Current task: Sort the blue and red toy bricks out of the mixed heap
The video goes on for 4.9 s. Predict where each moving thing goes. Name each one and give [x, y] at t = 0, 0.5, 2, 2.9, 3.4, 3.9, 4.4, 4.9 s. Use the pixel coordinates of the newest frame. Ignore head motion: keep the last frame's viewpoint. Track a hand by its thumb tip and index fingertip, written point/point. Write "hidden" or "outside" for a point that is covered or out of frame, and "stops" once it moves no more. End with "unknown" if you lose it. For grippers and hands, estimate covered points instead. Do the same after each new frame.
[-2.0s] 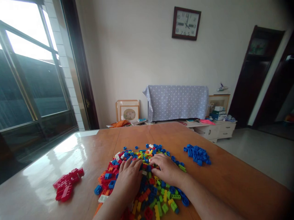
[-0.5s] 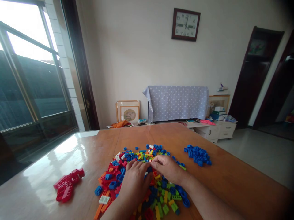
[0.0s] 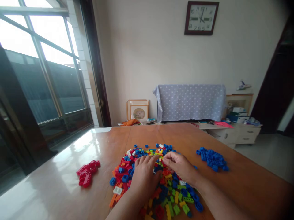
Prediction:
small red toy brick: [162, 158] [143, 161] [107, 160] [107, 160] [107, 160] [103, 158] stops
left hand: [160, 172]/[162, 158] [147, 161]/[147, 160] [123, 152]/[119, 150] [104, 160]/[89, 157] [112, 158]/[102, 156] [102, 160]/[100, 158] [103, 158]/[103, 157] [106, 156]/[102, 152]
right hand: [164, 159]/[164, 162] [164, 160]/[162, 161] [173, 152]/[171, 154] [173, 155]/[172, 156] stops

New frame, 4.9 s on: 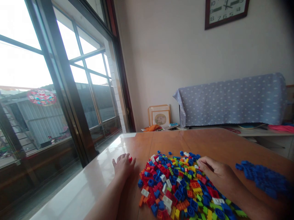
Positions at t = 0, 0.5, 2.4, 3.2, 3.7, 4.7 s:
left hand: [134, 158]/[131, 155] [137, 155]/[137, 155] [160, 150]/[160, 157] [208, 201]/[199, 182] [188, 188]/[188, 172] [168, 161]/[169, 158]
right hand: [200, 164]/[200, 168] [200, 165]/[199, 169] [208, 157]/[205, 161] [207, 156]/[205, 162] [209, 155]/[207, 161] [212, 191]/[216, 188]

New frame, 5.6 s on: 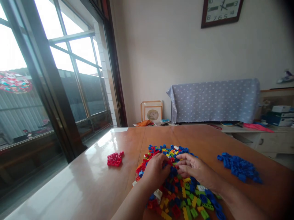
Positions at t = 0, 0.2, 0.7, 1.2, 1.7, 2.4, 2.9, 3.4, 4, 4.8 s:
small red toy brick: [169, 163] [158, 161] [138, 159] [123, 157] [121, 155] hidden hidden hidden hidden hidden
small red toy brick: hidden hidden hidden hidden hidden hidden [154, 162] [156, 156] [154, 153] [137, 149]
left hand: [168, 166]/[170, 164] [145, 154]/[146, 152] [137, 155]/[138, 152] [138, 153]/[134, 155] [141, 158]/[143, 158] [148, 161]/[150, 160] [157, 165]/[155, 163] [156, 159]/[157, 158] [156, 155]/[156, 155] [136, 147]/[137, 148]
right hand: [181, 165]/[177, 160] [183, 161]/[180, 159] [184, 159]/[182, 159] [185, 158]/[183, 159] [185, 158]/[183, 159] [184, 158]/[183, 161] [185, 157]/[183, 160] [185, 157]/[183, 160] [183, 159]/[181, 162] [182, 163]/[180, 166]

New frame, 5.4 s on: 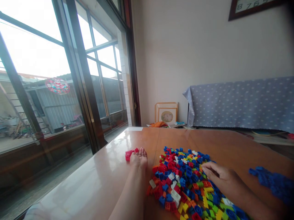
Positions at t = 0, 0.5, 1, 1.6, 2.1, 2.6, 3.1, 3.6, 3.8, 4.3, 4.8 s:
small red toy brick: hidden hidden [171, 161] [156, 148] [144, 151] hidden hidden hidden hidden hidden hidden
small blue toy brick: hidden hidden hidden hidden hidden hidden hidden hidden hidden [162, 151] [196, 164]
left hand: [135, 152]/[138, 147] [146, 146]/[150, 147] [173, 165]/[170, 162] [156, 145]/[157, 148] [143, 147]/[145, 148] [137, 151]/[138, 146] [148, 146]/[149, 147] [168, 163]/[166, 160] [167, 161]/[166, 158] [164, 149]/[164, 150] [202, 168]/[197, 161]
right hand: [203, 170]/[203, 172] [203, 171]/[202, 172] [204, 169]/[202, 171] [204, 170]/[203, 172] [204, 170]/[203, 173] [209, 167]/[207, 166] [208, 168]/[206, 168] [209, 168]/[206, 166] [209, 167]/[206, 166] [208, 166]/[204, 164] [199, 173]/[193, 164]

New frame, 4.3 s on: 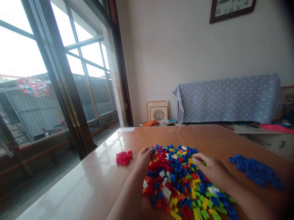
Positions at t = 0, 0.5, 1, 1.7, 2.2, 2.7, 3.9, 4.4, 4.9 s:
small blue toy brick: [153, 150] [183, 159] [233, 148] [239, 156] [232, 158] hidden hidden hidden hidden
small blue toy brick: hidden hidden hidden hidden hidden hidden [183, 164] [191, 154] [232, 156]
left hand: [154, 148]/[154, 149] [189, 162]/[185, 156] [169, 148]/[166, 148] [162, 148]/[160, 150] [162, 150]/[160, 151] [168, 160]/[170, 158] [177, 165]/[180, 164] [181, 161]/[180, 159] [174, 158]/[174, 160]
right hand: [195, 160]/[192, 158] [186, 168]/[181, 159] [234, 148]/[230, 143] [246, 159]/[237, 153] [242, 155]/[236, 150] [197, 159]/[192, 156] [186, 172]/[179, 161] [197, 158]/[191, 152] [237, 158]/[236, 161]

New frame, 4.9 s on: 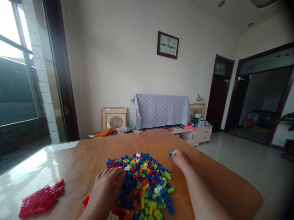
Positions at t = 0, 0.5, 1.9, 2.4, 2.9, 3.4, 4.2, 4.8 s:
small blue toy brick: hidden hidden hidden [135, 178] [133, 173] [155, 156] hidden hidden
left hand: [125, 174]/[125, 177] [123, 174]/[123, 176] [126, 182]/[131, 169] [130, 182]/[134, 175] [132, 180]/[134, 172] [135, 179]/[136, 170] [128, 178]/[130, 174] [127, 182]/[131, 170]
right hand: [173, 156]/[173, 158] [171, 152]/[167, 151] [142, 178]/[136, 170] [141, 182]/[136, 177] [137, 179]/[134, 172] [156, 159]/[155, 155] [168, 157]/[165, 153] [154, 161]/[152, 157]

